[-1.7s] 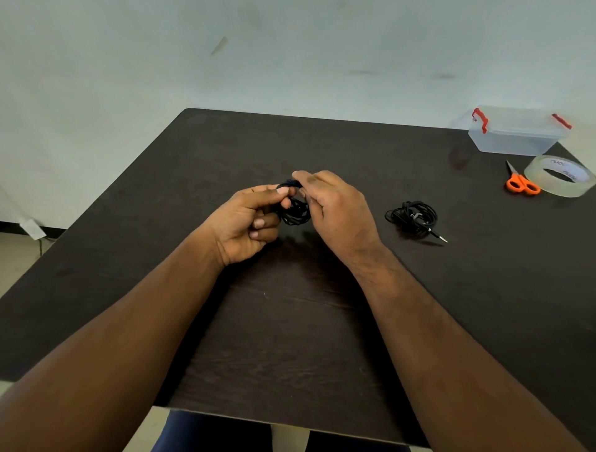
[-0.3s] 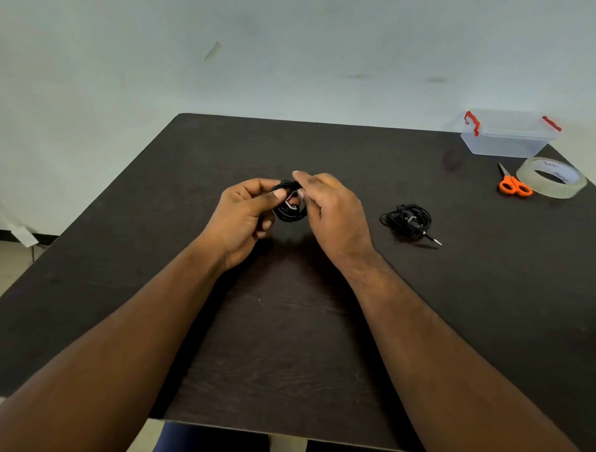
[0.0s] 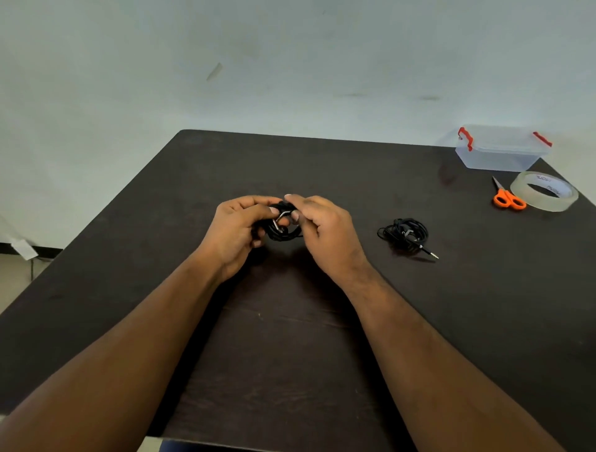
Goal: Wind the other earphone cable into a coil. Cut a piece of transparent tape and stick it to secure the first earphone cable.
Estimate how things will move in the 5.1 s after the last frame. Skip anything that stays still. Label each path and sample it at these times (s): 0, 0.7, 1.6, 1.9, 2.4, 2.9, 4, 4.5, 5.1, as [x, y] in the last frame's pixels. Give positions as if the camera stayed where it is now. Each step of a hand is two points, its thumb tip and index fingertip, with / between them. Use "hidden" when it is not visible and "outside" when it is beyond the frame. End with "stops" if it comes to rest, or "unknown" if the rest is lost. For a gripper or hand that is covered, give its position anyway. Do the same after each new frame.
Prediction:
black coiled earphones: [283, 222] [295, 220] [298, 242] [307, 241] stops
orange-handled scissors: [506, 197] [506, 197] [506, 197] [506, 197] [506, 197] [506, 197] [484, 279] [419, 326] [419, 326]
roll of transparent tape: [544, 191] [544, 191] [544, 191] [544, 191] [544, 191] [544, 191] [530, 199] [364, 200] [328, 189]
left hand: [274, 212]/[281, 205] [291, 217]/[284, 215] [299, 215]/[304, 217] [289, 211]/[291, 220] [316, 209]/[316, 201] [486, 216]/[482, 203] [492, 286]/[475, 288] [334, 223]/[341, 167] [331, 204]/[322, 188]
right hand: [300, 209]/[289, 192] [307, 204]/[300, 188] [308, 219]/[301, 219] [307, 215]/[303, 204] [359, 206]/[352, 205] [549, 204]/[539, 201] [536, 220]/[540, 212] [384, 222]/[380, 206] [338, 204]/[349, 182]

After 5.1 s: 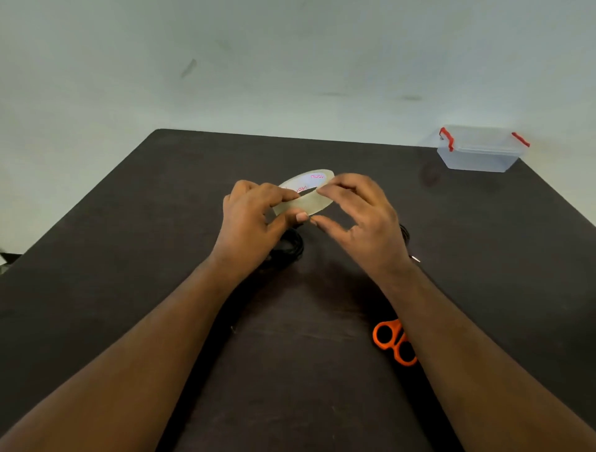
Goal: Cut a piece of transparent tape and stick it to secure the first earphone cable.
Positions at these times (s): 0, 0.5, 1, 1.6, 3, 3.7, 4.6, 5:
orange-handled scissors: [396, 337] [396, 337] [396, 337] [396, 337] [396, 337] [396, 337] [397, 339] [388, 322]
roll of transparent tape: [304, 193] [305, 195] [311, 185] [335, 241] [331, 159] [346, 182] [347, 191] [347, 191]
left hand: [308, 209]/[298, 192] [309, 214]/[298, 197] [314, 219]/[306, 188] [341, 194]/[339, 185] [241, 167]/[242, 162] [251, 177]/[253, 175] [262, 195]/[268, 192] [262, 188]/[264, 185]
right hand: [316, 208]/[326, 185] [335, 202]/[335, 196] [355, 180]/[359, 180] [336, 193]/[348, 176] [343, 174]/[345, 170] [362, 197]/[360, 192] [385, 345]/[397, 316] [387, 330]/[413, 316]

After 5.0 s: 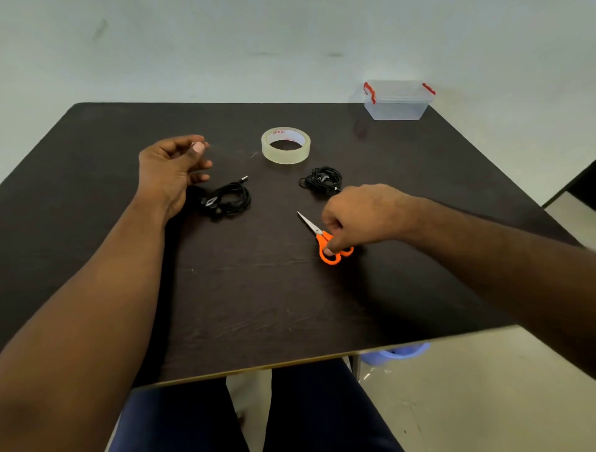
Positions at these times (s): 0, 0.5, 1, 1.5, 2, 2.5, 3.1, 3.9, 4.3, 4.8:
orange-handled scissors: [326, 241] [318, 207] [254, 124] [218, 141] [217, 137] [210, 128] [256, 172] [269, 205] stops
piece of transparent tape: hidden hidden hidden hidden hidden [178, 145] [180, 139] [214, 150] [233, 153] [230, 160]
left hand: [202, 146]/[203, 143] [203, 144]/[204, 146] [197, 141]/[206, 147] [186, 138]/[197, 143] [181, 137]/[191, 140] [156, 138]/[167, 139] [161, 136]/[173, 139] [194, 139]/[205, 147] [219, 137]/[225, 141] [224, 142]/[227, 143]
right hand: [327, 249]/[345, 233] [342, 199]/[348, 196] [267, 138]/[278, 104] [239, 145]/[241, 121] [231, 143]/[227, 126] [232, 126]/[235, 116] [283, 191]/[306, 184] [297, 213]/[300, 211] [230, 142]/[233, 125] [230, 152]/[232, 153]

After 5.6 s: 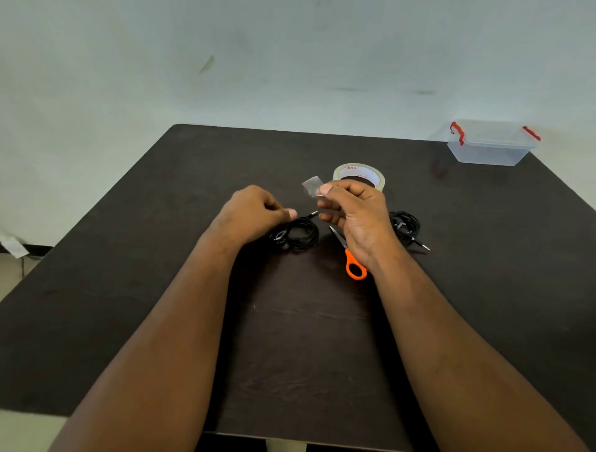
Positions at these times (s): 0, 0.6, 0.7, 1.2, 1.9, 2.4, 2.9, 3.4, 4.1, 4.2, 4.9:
black coiled earphones: [296, 234] [293, 214] [292, 208] [306, 200] [310, 198] [309, 196] [305, 197] [300, 199] [307, 196] stops
piece of transparent tape: [313, 186] [307, 194] [306, 202] [310, 202] [316, 197] [316, 195] [310, 194] [304, 199] [310, 195] stops
left hand: [294, 212]/[285, 218] [289, 203]/[287, 206] [294, 197]/[287, 198] [305, 187]/[303, 181] [313, 185]/[309, 175] [305, 189]/[305, 176] [301, 189]/[299, 175] [295, 186]/[293, 177] [299, 182]/[298, 174] stops
right hand: [320, 190]/[321, 194] [314, 195]/[314, 203] [312, 200]/[312, 207] [318, 203]/[316, 213] [320, 189]/[318, 188] [319, 190]/[315, 185] [321, 180]/[306, 187] [319, 198]/[320, 164] [323, 211]/[314, 173] [321, 210]/[315, 173] [313, 212]/[314, 177]

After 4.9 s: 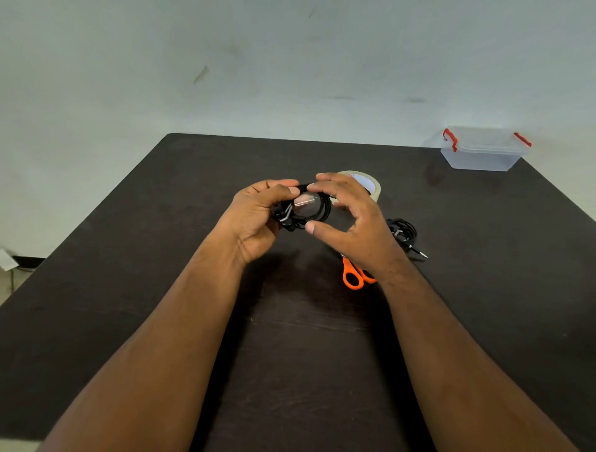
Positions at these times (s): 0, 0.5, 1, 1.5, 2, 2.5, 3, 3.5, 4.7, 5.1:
black coiled earphones: [304, 207] [304, 217] [308, 227] [315, 231] [314, 228] [306, 237] [306, 230] [305, 234] [303, 234] [306, 220]
piece of transparent tape: [306, 203] [307, 209] [315, 202] [314, 201] [316, 203] [316, 211] [311, 202] stops
left hand: [299, 193]/[298, 186] [303, 202]/[305, 194] [308, 210]/[314, 201] [317, 218]/[311, 175] [312, 211]/[301, 153] [306, 224]/[312, 217] [311, 213]/[307, 208] [307, 221]/[305, 212] [304, 215]/[293, 185] [306, 210]/[319, 199]
right hand: [310, 222]/[310, 186] [311, 209]/[311, 194] [323, 200]/[317, 199] [321, 201]/[318, 201] [325, 206]/[338, 203] [336, 195]/[336, 227] [313, 213]/[333, 206] [311, 220]/[332, 208] [308, 214]/[303, 214] [314, 209]/[311, 213]

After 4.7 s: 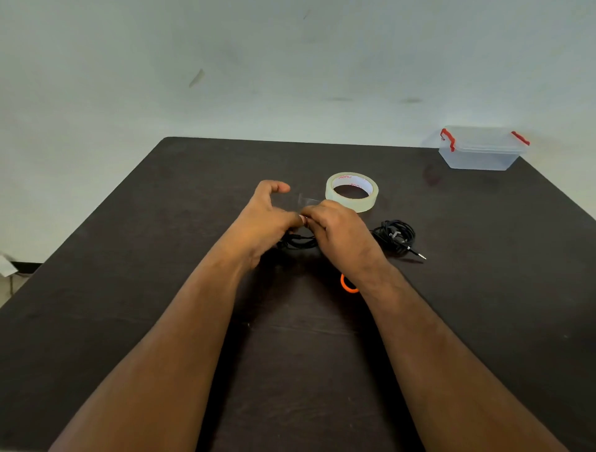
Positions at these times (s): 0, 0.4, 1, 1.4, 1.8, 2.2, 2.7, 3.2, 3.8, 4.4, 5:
black coiled earphones: [300, 237] [303, 223] [305, 228] [303, 227] [297, 228] [299, 230] [305, 224] [311, 225] [317, 222] [321, 219] [310, 222]
piece of transparent tape: [307, 201] [307, 203] [306, 206] [306, 203] [309, 201] [311, 204] [313, 204] [315, 205] [318, 204] [327, 202] hidden
left hand: [301, 217]/[289, 188] [302, 213]/[315, 202] [302, 212]/[304, 219] [301, 207]/[309, 222] [299, 204]/[304, 215] [298, 200]/[302, 215] [302, 201]/[309, 203] [307, 210]/[317, 202] [312, 206]/[317, 202] [309, 199]/[320, 187] [302, 200]/[305, 203]
right hand: [305, 217]/[300, 217] [311, 212]/[308, 216] [311, 225]/[304, 203] [319, 221]/[310, 205] [306, 207]/[303, 205] [305, 213]/[306, 219] [312, 205]/[314, 207] [316, 207]/[317, 202] [318, 209]/[324, 199] [328, 202]/[337, 197] [313, 206]/[312, 206]

